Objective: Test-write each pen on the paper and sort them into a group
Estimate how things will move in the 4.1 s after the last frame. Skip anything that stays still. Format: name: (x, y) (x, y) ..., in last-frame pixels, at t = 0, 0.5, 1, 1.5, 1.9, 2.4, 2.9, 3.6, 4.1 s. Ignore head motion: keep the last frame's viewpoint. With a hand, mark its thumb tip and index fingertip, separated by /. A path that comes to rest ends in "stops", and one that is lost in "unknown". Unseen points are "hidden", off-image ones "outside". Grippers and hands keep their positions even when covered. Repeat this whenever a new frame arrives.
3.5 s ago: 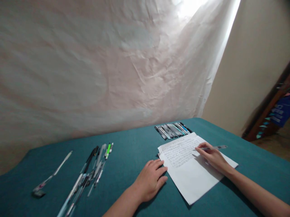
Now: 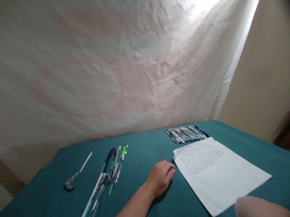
green pen: (124, 152) (124, 152) hidden hidden hidden (152, 155) (150, 156) (144, 151) (142, 149)
gray pen grip with silver tip: (126, 149) (126, 149) (129, 149) (133, 149) (136, 149) (154, 154) (152, 161) stops
thin ink refill: hidden hidden hidden hidden hidden hidden hidden (146, 160) (148, 145)
left hand: (174, 170)/(176, 170) (168, 165)/(170, 164) (124, 149)/(125, 152) (127, 148)/(126, 150) (136, 153)/(135, 154) (153, 158)/(153, 158) (149, 159)/(150, 156) (143, 154)/(145, 148) (141, 152)/(144, 147)

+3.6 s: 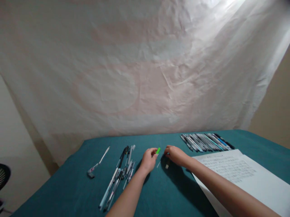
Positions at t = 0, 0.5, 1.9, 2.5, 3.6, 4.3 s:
thin ink refill: (159, 162) (162, 147) (165, 148) (161, 142) (165, 144) (167, 145)
left hand: (156, 155)/(158, 150) (155, 153)/(158, 148) (160, 154)/(164, 151) (156, 151)/(157, 147) (162, 155)/(163, 148) (163, 156)/(165, 149)
right hand: (168, 155)/(165, 156) (167, 155)/(166, 157) (167, 150)/(168, 151) (167, 153)/(169, 153) (173, 136)/(172, 137) (174, 137)/(173, 139)

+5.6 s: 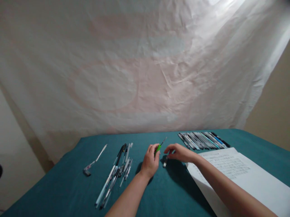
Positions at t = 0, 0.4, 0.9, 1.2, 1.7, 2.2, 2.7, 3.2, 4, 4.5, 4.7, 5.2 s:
gray pen grip with silver tip: (165, 162) (167, 156) (178, 135) (176, 136) (168, 144) stops
left hand: (159, 152)/(160, 145) (159, 152)/(160, 146) (159, 153)/(162, 146) (160, 153)/(163, 147) stops
right hand: (168, 156)/(165, 155) (169, 157)/(167, 156) (177, 137)/(175, 136) (175, 138)/(173, 137) (169, 145)/(167, 144) (168, 145)/(166, 145) (167, 145)/(169, 148) (168, 142)/(167, 149) (170, 141)/(168, 145) (170, 141)/(167, 143) stops

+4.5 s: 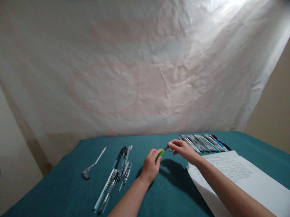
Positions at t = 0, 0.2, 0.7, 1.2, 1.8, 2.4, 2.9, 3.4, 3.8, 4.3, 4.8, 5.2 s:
green pen: (161, 154) (161, 154) (162, 154) (164, 154) (166, 152) (178, 154) (177, 153) (182, 154) (198, 164) (254, 166) (268, 176) (266, 176)
left hand: (160, 157)/(164, 150) (160, 157)/(164, 150) (162, 158)/(165, 150) (165, 158)/(165, 151) (167, 156)/(166, 151) (181, 170)/(184, 162) (181, 170)/(183, 162) (181, 165)/(181, 164) (197, 180)/(194, 167) (207, 209)/(211, 194) (207, 206)/(210, 194) (206, 206)/(211, 194)
right hand: (170, 144)/(167, 146) (170, 144)/(166, 145) (171, 144)/(167, 146) (170, 143)/(166, 145) (171, 141)/(166, 143) (175, 137)/(171, 141) (176, 137)/(172, 140) (184, 139)/(183, 129) (203, 165)/(194, 154) (238, 166)/(237, 171) (247, 174)/(249, 177) (248, 176)/(252, 180)

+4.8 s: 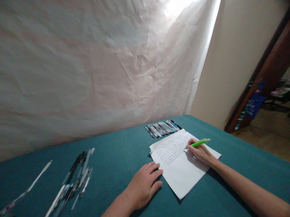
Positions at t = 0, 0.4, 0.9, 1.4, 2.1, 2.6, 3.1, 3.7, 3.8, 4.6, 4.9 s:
green pen: (198, 143) (197, 144) (198, 144) (197, 144) (198, 144) (178, 163) (149, 161) (140, 151) (139, 150) (177, 123) (176, 124)
left hand: (162, 185)/(165, 172) (161, 184)/(165, 172) (161, 184)/(165, 173) (161, 184)/(165, 172) (161, 184)/(165, 173) (168, 194)/(168, 173) (156, 177)/(160, 174) (150, 168)/(153, 162) (149, 168)/(153, 163) (152, 175)/(154, 165) (152, 175)/(154, 166)
right hand: (188, 146)/(189, 148) (189, 147)/(191, 149) (189, 147)/(190, 149) (189, 147)/(191, 149) (189, 147)/(191, 149) (170, 156)/(168, 155) (145, 153)/(146, 152) (146, 148)/(143, 142) (143, 152)/(143, 153) (176, 123)/(179, 126) (176, 124)/(177, 126)

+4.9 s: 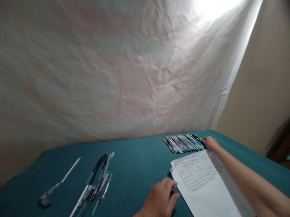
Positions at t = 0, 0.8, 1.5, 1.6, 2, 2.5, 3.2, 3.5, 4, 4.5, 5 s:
translucent pen with frosted cap: (109, 162) (109, 162) (109, 162) (109, 162) (110, 159) (122, 162) (140, 168) (147, 170) (147, 171) (148, 172) (153, 169)
left hand: (176, 199)/(178, 189) (135, 166)/(137, 163) (107, 162)/(108, 163) stops
right hand: (201, 140)/(202, 142) (162, 161)/(158, 159) (150, 187)/(145, 188) (150, 187)/(145, 188) (151, 187)/(146, 188) (151, 186)/(146, 188) (153, 186)/(147, 188) (155, 180)/(150, 181) (152, 183)/(144, 180) (150, 189)/(146, 186) (153, 182)/(154, 184)

